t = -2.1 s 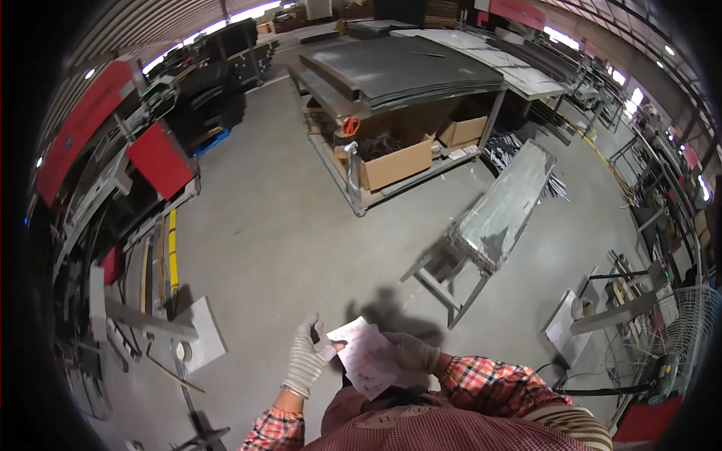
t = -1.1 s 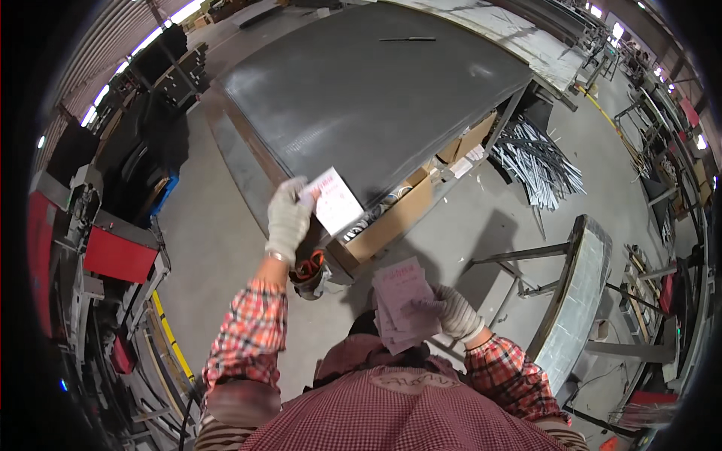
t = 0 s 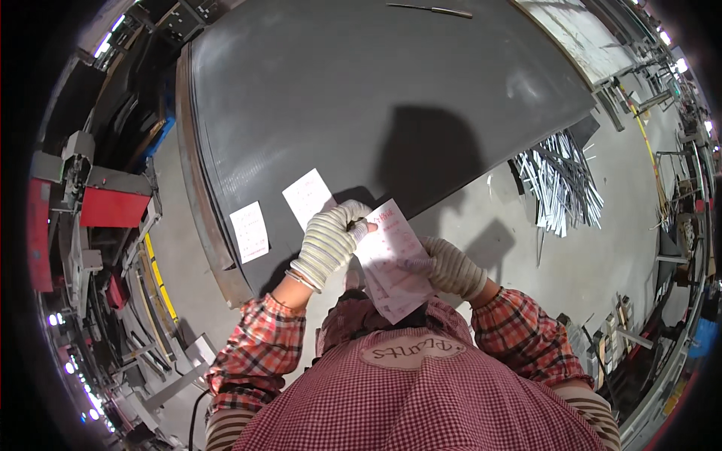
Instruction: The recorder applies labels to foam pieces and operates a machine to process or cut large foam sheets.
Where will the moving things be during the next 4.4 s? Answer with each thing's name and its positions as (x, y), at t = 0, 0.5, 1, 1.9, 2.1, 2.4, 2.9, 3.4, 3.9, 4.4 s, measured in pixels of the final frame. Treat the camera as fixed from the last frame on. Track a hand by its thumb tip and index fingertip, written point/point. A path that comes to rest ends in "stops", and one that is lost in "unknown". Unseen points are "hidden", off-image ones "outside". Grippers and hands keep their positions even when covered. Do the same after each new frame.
stack of paper labels: (395, 265) (430, 245) (467, 226) (502, 191) (532, 176) (542, 137) (549, 146) (563, 147) (565, 139) (572, 146)
white printed label: hidden hidden (469, 135) (499, 97) stops
white printed label: hidden hidden hidden (522, 117) (528, 118) (553, 138) (532, 105) stops
white printed label: hidden hidden hidden hidden hidden hidden hidden (523, 134) (480, 113) (454, 78)
left hand: (372, 224)/(365, 207) (403, 188)/(392, 162) (435, 136)/(431, 130) (494, 116)/(488, 120) (502, 116)/(496, 119) (527, 128)/(519, 110) (523, 120)/(517, 116) (530, 114)/(518, 116) (495, 91)/(485, 76) (517, 83)/(512, 76)
right hand: (401, 266)/(395, 256) (445, 248)/(431, 237) (479, 226)/(466, 221) (524, 174)/(509, 173) (540, 153)/(524, 157) (551, 138)/(540, 136) (559, 142)/(548, 142) (570, 131)/(554, 135) (577, 132)/(563, 128) (582, 138)/(569, 138)

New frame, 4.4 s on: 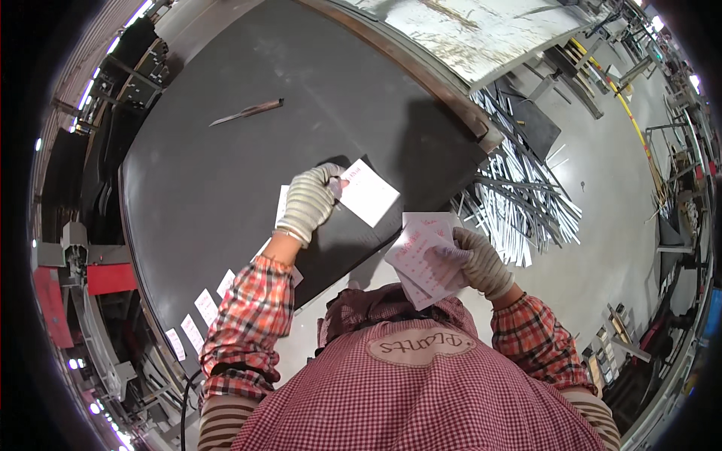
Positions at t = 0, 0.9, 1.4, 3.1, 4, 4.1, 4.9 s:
stack of paper labels: (426, 258) (443, 239) (429, 298) (343, 224) hidden hidden hidden
left hand: (347, 184)/(344, 173) (398, 125)/(391, 118) (417, 301)/(421, 293) (335, 224)/(332, 215) (193, 395)/(179, 386) (185, 389)/(170, 379) (187, 344)/(167, 324)
right hand: (441, 246)/(432, 238) (464, 236)/(452, 226) (433, 308)/(441, 285) unknown

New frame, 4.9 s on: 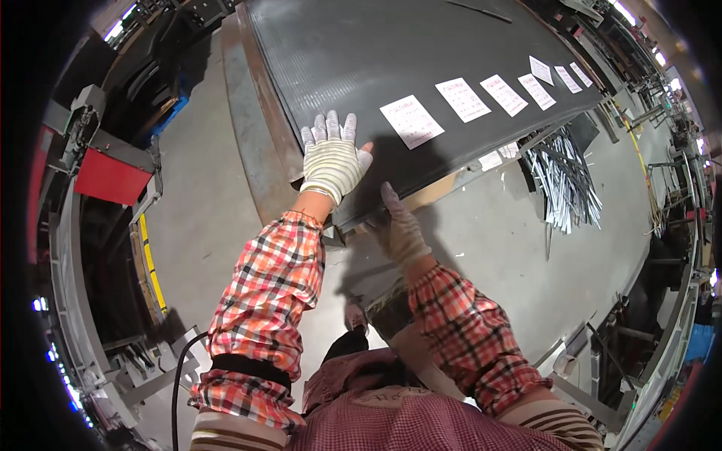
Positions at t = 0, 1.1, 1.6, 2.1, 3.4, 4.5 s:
white printed label: hidden (376, 230) (362, 213) (353, 216) (359, 214) (359, 214)
bundle of black foam strips: (305, 90) (318, 161) (324, 167) (321, 122) (320, 159) (320, 159)
left hand: (366, 147)/(348, 114) (367, 275)/(368, 256) (337, 220)/(341, 212) (317, 209)/(310, 191) (339, 340)/(335, 312) (328, 348)/(340, 334)
right hand: (389, 192)/(377, 193) (435, 253)/(448, 240) (363, 282)/(355, 234) (353, 278)/(345, 238) (383, 366)/(363, 339) (358, 362)/(350, 365)

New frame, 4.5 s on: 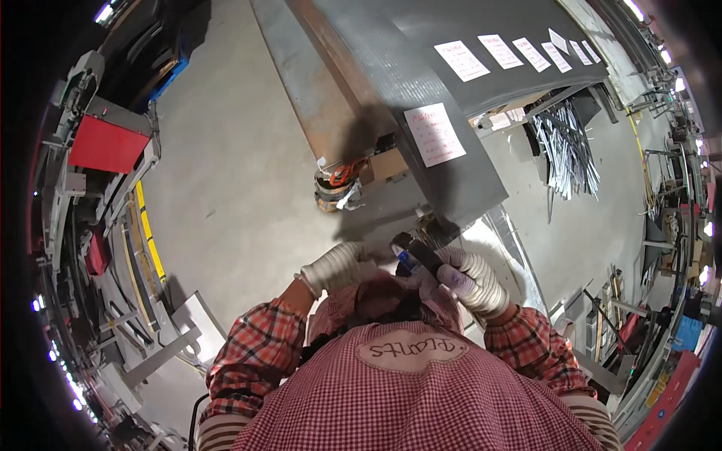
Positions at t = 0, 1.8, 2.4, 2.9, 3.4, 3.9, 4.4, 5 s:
white printed label: (434, 134) (434, 134) (434, 134) (505, 263) (509, 284) (510, 283) (518, 256) (518, 256)
bundle of black foam strips: (406, 85) (406, 85) (406, 85) (439, 136) (432, 147) (434, 153) (425, 136) (425, 136)
black tape roll: (417, 255) (452, 138) (470, 147) hidden hidden hidden (522, 113) (386, 198)
left hand: (382, 277)/(391, 262) (455, 164)/(449, 145) (415, 160)/(417, 168) (429, 176)/(407, 172) (388, 190)/(396, 176) (398, 135)/(416, 141) (397, 179)/(397, 176) (386, 187)/(391, 189)
right hand: (442, 270)/(424, 282) (450, 169)/(467, 116) (471, 159)/(470, 163) (475, 154)/(477, 160) (469, 156)/(469, 151) (470, 159)/(470, 156) (515, 132)/(478, 119) (417, 192)/(446, 128)

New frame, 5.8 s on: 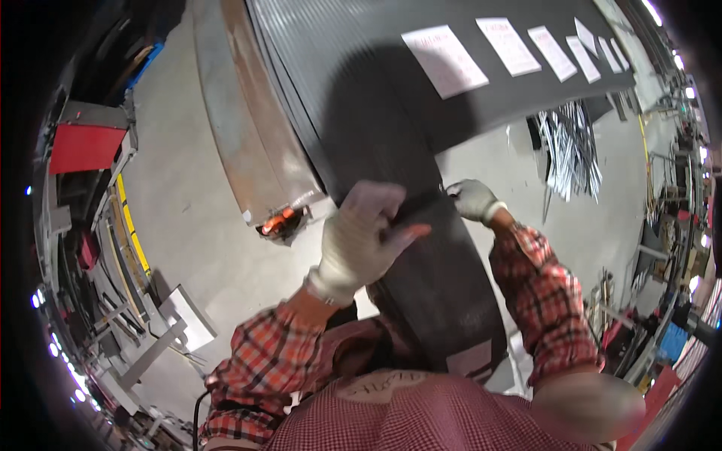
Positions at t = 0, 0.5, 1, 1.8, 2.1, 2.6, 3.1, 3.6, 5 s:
bundle of black foam strips: (389, 169) (411, 215) (401, 219) (396, 229) stops
black tape roll: (453, 196) hidden hidden (457, 228) (499, 153) (335, 224) (425, 202) (458, 180) (562, 194)
left hand: (421, 226)/(397, 200) (372, 236)/(343, 215) (356, 227)/(355, 211) (327, 244)/(309, 225) (302, 254)/(302, 248) (348, 224)/(359, 211) (415, 203)/(396, 180) (396, 219)/(376, 205) (297, 246)/(291, 249)
right hand: (452, 193)/(452, 192) (446, 203)/(452, 190) (442, 203)/(447, 196) (485, 285)/(438, 190) (475, 182)/(459, 164) (415, 203)/(427, 175) (441, 226)/(453, 142) (447, 191)/(444, 182) (497, 258)/(430, 178)

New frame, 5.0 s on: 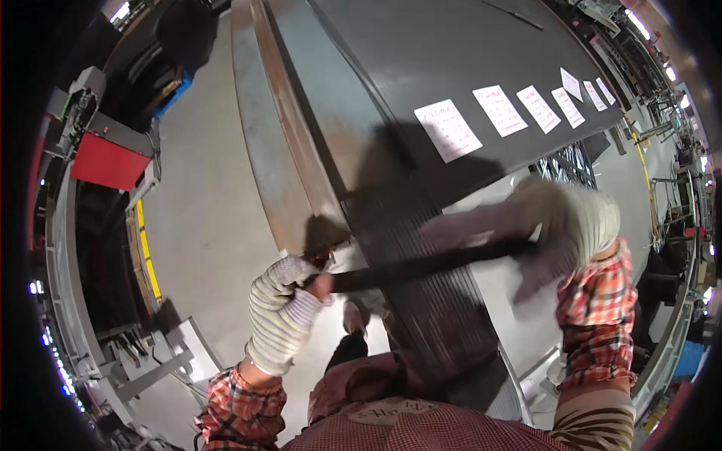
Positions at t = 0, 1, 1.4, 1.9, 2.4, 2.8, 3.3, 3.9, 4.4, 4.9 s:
tape-covered metal bench: (502, 395) (502, 395) (502, 395) (502, 395) (502, 395) (502, 395) (502, 395) (502, 395) (502, 395) (506, 319)
bundle of black foam strips: (440, 321) (440, 321) (440, 321) (440, 321) (440, 321) (440, 321) (440, 321) (450, 367) (321, 169) (286, 64)
black tape roll: (530, 239) (416, 249) (451, 235) (464, 138) (460, 144) (465, 143) (481, 149) (489, 213) (491, 254) (514, 252)
long rusty metal bar: (296, 130) (296, 130) (296, 130) (296, 130) (296, 130) (277, 63) (328, 21) (330, 32) stops
thin black foam offcut: (361, 79) (361, 79) (361, 79) (305, 48) outside (355, 10) stops
left hand: (332, 285)/(327, 287) (418, 252)/(410, 246) (433, 274)/(409, 226) (354, 101)/(350, 108) outside (297, 87)/(279, 80) (346, 67)/(330, 69) (435, 355)/(464, 325) (324, 228)/(378, 200) (464, 172)/(463, 128)
right hand: (484, 289)/(436, 235) (417, 281)/(445, 215) (456, 237)/(453, 234) (417, 175)/(449, 129) (408, 169)/(433, 130) (415, 170)/(442, 134) (464, 179)/(478, 156) (490, 414)/(514, 374) (479, 258)/(485, 253) (513, 249)/(500, 255)

